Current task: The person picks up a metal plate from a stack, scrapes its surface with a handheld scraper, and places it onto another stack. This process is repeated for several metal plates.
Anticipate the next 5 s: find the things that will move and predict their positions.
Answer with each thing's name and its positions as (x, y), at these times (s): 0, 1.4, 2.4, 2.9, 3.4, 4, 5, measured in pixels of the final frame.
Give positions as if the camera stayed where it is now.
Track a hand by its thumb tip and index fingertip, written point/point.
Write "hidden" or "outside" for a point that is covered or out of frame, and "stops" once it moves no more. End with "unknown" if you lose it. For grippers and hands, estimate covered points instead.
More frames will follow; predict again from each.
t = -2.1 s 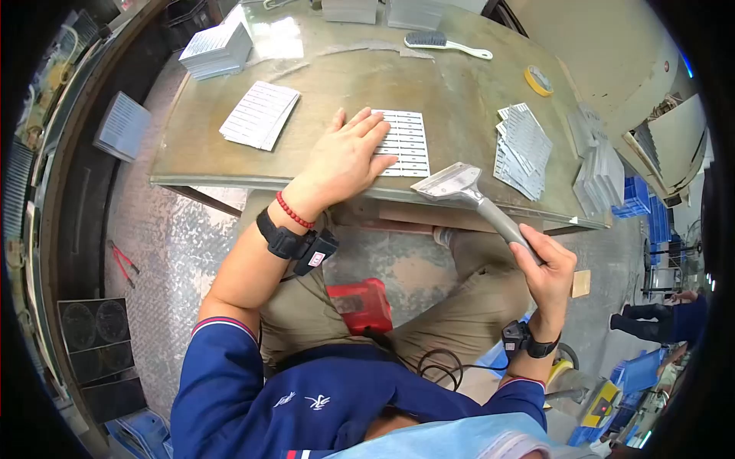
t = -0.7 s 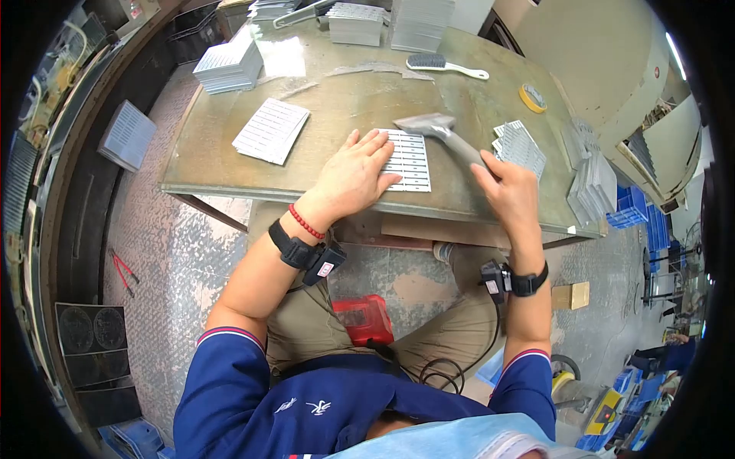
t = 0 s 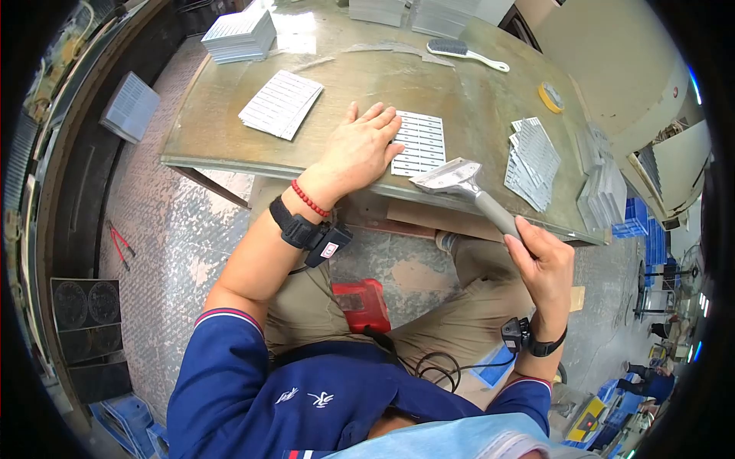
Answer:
metal scraper with grey handle: (478, 195) (462, 129) (495, 179) (484, 147) (469, 156) (453, 163) (473, 135)
left hand: (399, 147)/(397, 119) (398, 147)/(395, 118) (434, 208)/(439, 173) (426, 202)/(440, 171) (432, 203)/(438, 175) stops
right hand: (510, 240)/(519, 218) (487, 163)/(495, 151) (520, 222)/(531, 208) (507, 188)/(517, 177) (492, 187)/(501, 174) (481, 199)/(491, 182) (488, 168)/(500, 158)

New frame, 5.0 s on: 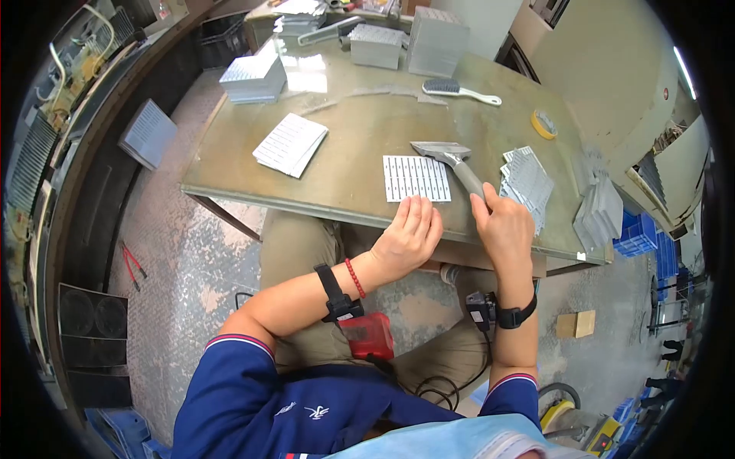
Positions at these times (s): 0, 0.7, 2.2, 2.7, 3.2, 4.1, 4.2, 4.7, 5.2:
metal scraper with grey handle: (461, 169) (565, 153) (551, 149) (541, 156) (497, 184) (486, 209) (490, 225) (478, 232) (469, 213)
slotted white metal plate: (416, 179) (414, 174) (520, 168) stops
slotted white metal plate: (289, 143) (289, 143) (300, 133) (399, 166) (408, 177) stops
left hand: (426, 234)/(432, 209) (401, 200)/(392, 152) (304, 161)/(278, 127) (404, 186)/(385, 151) (393, 186)/(394, 157) (389, 194)/(389, 155) (388, 197)/(386, 159) (390, 201)/(387, 160) (390, 203)/(387, 161)
right hand: (476, 198)/(487, 188) (573, 200)/(577, 189) (563, 197)/(565, 186) (552, 197)/(554, 187) (506, 213)/(508, 205) (507, 251)/(518, 231) (513, 269)/(524, 248) (505, 276)/(512, 252) (497, 254)/(503, 232)

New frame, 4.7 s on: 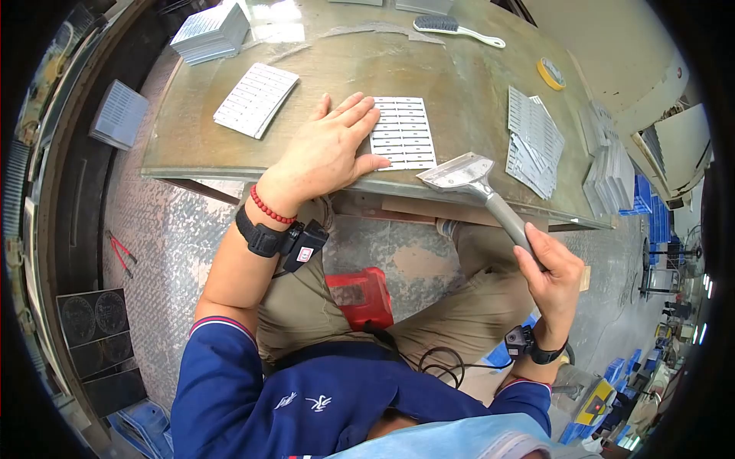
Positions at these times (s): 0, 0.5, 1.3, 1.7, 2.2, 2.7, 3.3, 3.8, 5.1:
metal scraper with grey handle: (489, 197) (479, 174) (479, 185) (471, 163) (469, 162) (456, 174) (435, 169) (456, 172) (517, 131)
slotted white metal plate: (401, 133) (399, 133) (398, 129) (398, 128) (397, 127) (404, 136) (402, 137) (403, 140) (394, 99)
right hand: (519, 251)/(529, 224) (512, 225)/(520, 200) (507, 242)/(517, 215) (499, 214)/(508, 188) (492, 215)/(504, 187) (487, 229)/(499, 199) (465, 218)/(476, 191) (476, 223)/(491, 198) (539, 183)/(546, 167)

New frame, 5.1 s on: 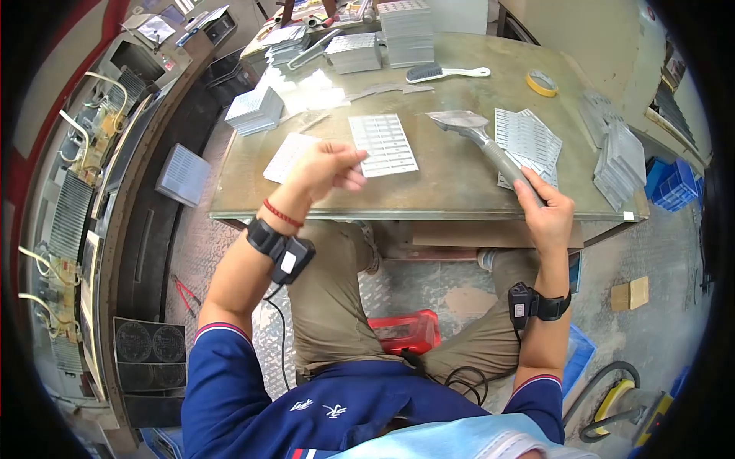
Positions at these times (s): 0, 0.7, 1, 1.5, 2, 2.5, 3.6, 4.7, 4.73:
metal scraper with grey handle: (486, 143) (479, 190) (462, 194) (445, 188) (458, 170) (430, 171) (409, 174) stops
slotted white metal plate: (382, 145) (402, 175) (401, 177) (395, 177) (400, 170) (400, 170) (395, 160) stops
left hand: (361, 152)/(365, 162) (423, 234)/(424, 194) (425, 231)/(423, 196) (425, 223)/(418, 195) (418, 226)/(417, 195) (425, 227)/(420, 196) (414, 221)/(399, 183) (419, 227)/(404, 187) (420, 226)/(404, 187)
right hand: (518, 183)/(525, 167) (506, 229)/(514, 210) (486, 235)/(494, 216) (474, 222)/(479, 204) (498, 195)/(501, 178) (462, 195)/(466, 180) (434, 198)/(443, 182) stops

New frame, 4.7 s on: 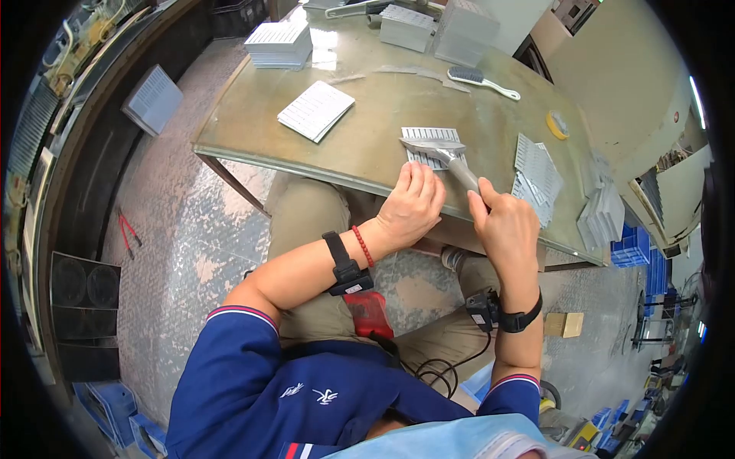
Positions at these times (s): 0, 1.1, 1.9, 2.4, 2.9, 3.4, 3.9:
metal scraper with grey handle: (454, 164) (454, 172) (455, 164) (471, 157) (485, 151) (567, 158) (591, 176)
slotted white metal plate: (432, 149) (437, 150) (437, 151) (437, 152) (438, 152) (439, 154) (454, 135)
right hand: (471, 197)/(482, 186) (465, 211)/(478, 205) (466, 198)/(479, 196) (476, 190)/(489, 190) (501, 180)/(509, 177) (574, 202)/(570, 191) (591, 214)/(587, 203)

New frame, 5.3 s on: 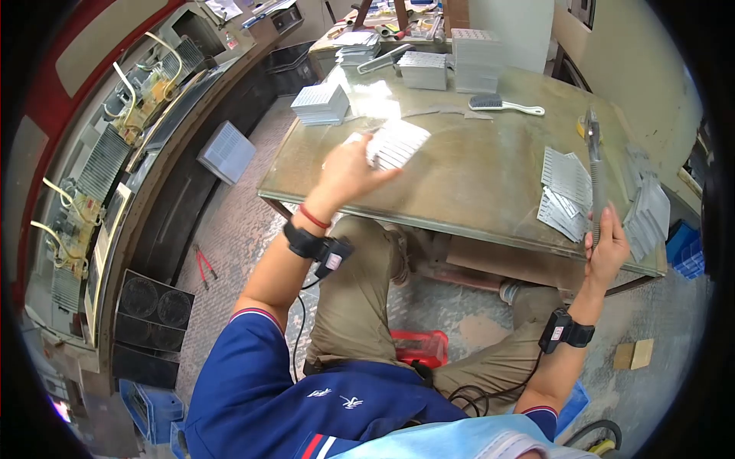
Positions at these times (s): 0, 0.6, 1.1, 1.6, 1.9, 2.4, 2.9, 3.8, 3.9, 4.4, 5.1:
metal scraper with grey handle: (595, 166) (559, 165) (519, 208) (507, 236) (506, 232) (497, 196) (502, 183) (498, 221) (495, 216) (486, 187) (512, 177)
slotted white metal plate: (396, 145) (449, 184) (449, 193) (451, 193) (451, 192) (450, 191) (450, 192) (450, 192) (450, 192) (450, 190) (450, 187)
left hand: (396, 171)/(368, 138) (437, 202)/(439, 179) (440, 196)/(438, 171) stops
right hand: (605, 210)/(604, 200) (580, 212)/(582, 199) (549, 243)/(555, 228) (534, 279)/(539, 256) (533, 274)/(537, 252) (521, 229)/(527, 214) (530, 212)/(535, 200) (527, 256)/(532, 236) (525, 251)/(529, 231) (514, 216)/(519, 202) (539, 212)/(548, 199)

